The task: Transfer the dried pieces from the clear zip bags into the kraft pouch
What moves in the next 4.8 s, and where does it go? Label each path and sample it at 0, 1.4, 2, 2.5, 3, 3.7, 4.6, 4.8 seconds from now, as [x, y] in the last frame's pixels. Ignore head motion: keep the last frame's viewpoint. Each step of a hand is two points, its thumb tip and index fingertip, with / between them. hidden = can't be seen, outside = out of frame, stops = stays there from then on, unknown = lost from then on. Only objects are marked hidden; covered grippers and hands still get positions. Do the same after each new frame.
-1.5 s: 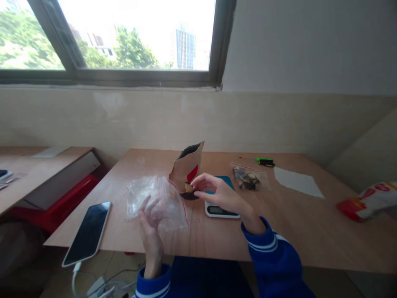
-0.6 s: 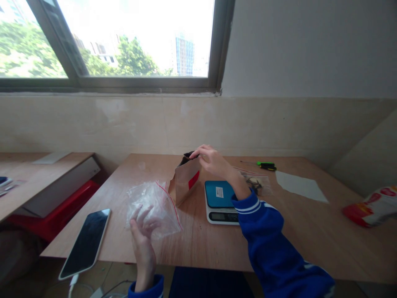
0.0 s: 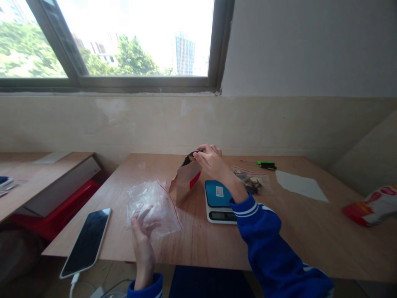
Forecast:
clear zip bag with red seal: [159, 211] [149, 202] stops
clear zip bag with red seal: [256, 185] [254, 185] [252, 223] [236, 245] [213, 238] [211, 226] [218, 220] [209, 224]
left hand: [133, 216]/[145, 206] [157, 208]/[157, 203] [210, 221]/[210, 208] [219, 226]/[213, 235] [212, 222]/[209, 228] [214, 224]/[210, 234] [220, 233]/[220, 247] [218, 232]/[218, 245]
right hand: [194, 154]/[194, 161] [248, 193]/[247, 185] [270, 211]/[259, 205] [244, 207]/[241, 204] [211, 237]/[212, 236] [213, 235]/[212, 237] [228, 228]/[226, 233] [220, 233]/[218, 237]

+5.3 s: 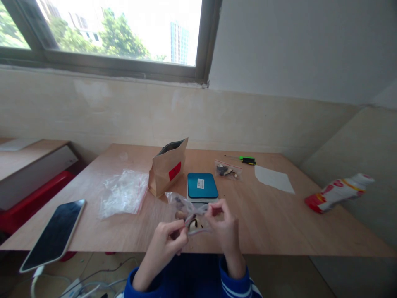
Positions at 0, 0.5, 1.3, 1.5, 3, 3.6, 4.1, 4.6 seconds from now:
clear zip bag with red seal: [192, 216] [201, 210] [182, 205] [181, 205] [156, 206] [162, 204] [164, 204] [165, 202]
left hand: [187, 227]/[180, 243] [175, 209]/[178, 216] [176, 207]/[175, 200] [173, 205]/[174, 201] [141, 200]/[145, 194] [147, 200]/[150, 192] unknown
right hand: [209, 209]/[210, 213] [220, 200]/[220, 204] [188, 216]/[185, 212] [188, 219]/[182, 211] [187, 126]/[180, 129] [178, 163]/[172, 169] [165, 205]/[160, 196] [170, 198]/[172, 188]

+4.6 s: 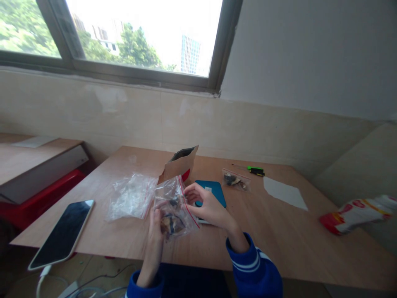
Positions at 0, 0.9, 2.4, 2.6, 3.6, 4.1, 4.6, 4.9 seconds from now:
clear zip bag with red seal: [174, 210] [165, 206] [169, 209] [168, 210] [166, 210] [163, 212] [142, 205] [130, 190]
brown dried pieces: [184, 199] [184, 148] hidden hidden hidden hidden hidden hidden
black and tan dried pieces: hidden hidden [168, 223] [166, 224] [159, 222] [163, 222] [186, 172] [185, 150]
left hand: [158, 208]/[166, 203] [144, 210]/[150, 203] [156, 210]/[158, 207] [153, 209]/[155, 207] [143, 211]/[147, 205] [149, 212]/[151, 207] [121, 207]/[124, 203] [112, 183]/[113, 182]
right hand: [181, 206]/[183, 197] [189, 151]/[183, 142] [176, 222]/[174, 217] [176, 227]/[173, 217] [184, 184]/[180, 189] [164, 225]/[163, 218] [188, 173]/[186, 165] [187, 150]/[184, 144]

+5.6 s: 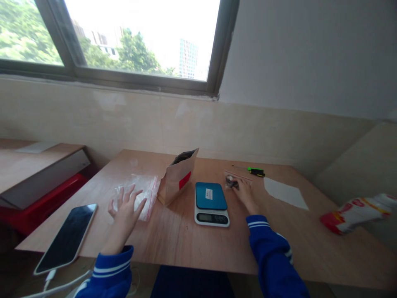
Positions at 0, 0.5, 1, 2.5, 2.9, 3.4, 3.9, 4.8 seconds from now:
clear zip bag with white sticker: [238, 182] [246, 203] [215, 244] [196, 237] [200, 234] [216, 231] [204, 232] [195, 233]
left hand: [143, 198]/[144, 194] [192, 224]/[194, 215] [197, 233]/[197, 235] [201, 234]/[199, 247] [200, 237]/[195, 254] [186, 233]/[196, 248] [188, 233]/[194, 221] [185, 234]/[185, 222]
right hand: [233, 187]/[231, 181] [249, 188]/[246, 185] [220, 217]/[215, 216] [205, 240]/[207, 248] [221, 227]/[221, 233] [238, 219]/[236, 225] [220, 220]/[218, 218] [201, 236]/[197, 224]

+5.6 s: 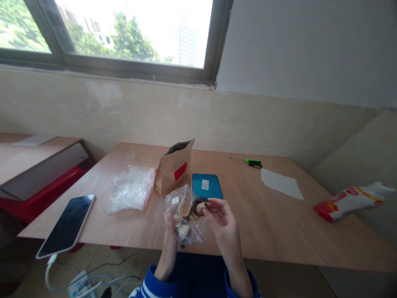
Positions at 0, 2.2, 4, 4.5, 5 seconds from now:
clear zip bag with white sticker: [184, 217] [175, 212] [170, 211] stops
thin brown dried slices: hidden [176, 209] [178, 203] [184, 144] [183, 149]
left hand: [168, 211]/[178, 205] [158, 208]/[166, 201] [153, 209]/[162, 197] [149, 210]/[154, 200] [147, 210]/[152, 200]
right hand: [204, 208]/[208, 201] [198, 143]/[190, 151] [178, 209]/[178, 203] [186, 144]/[185, 141] [186, 144]/[181, 148]

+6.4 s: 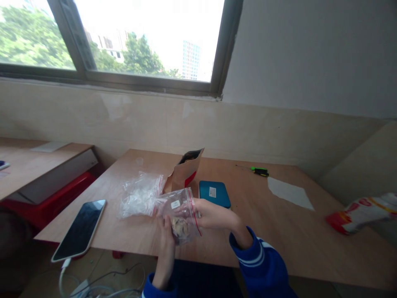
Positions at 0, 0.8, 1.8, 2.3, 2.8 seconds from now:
right hand: [185, 221]/[174, 222] [200, 180]/[199, 181] [181, 221]/[176, 217] [173, 232]/[173, 227] [188, 214]/[186, 207]

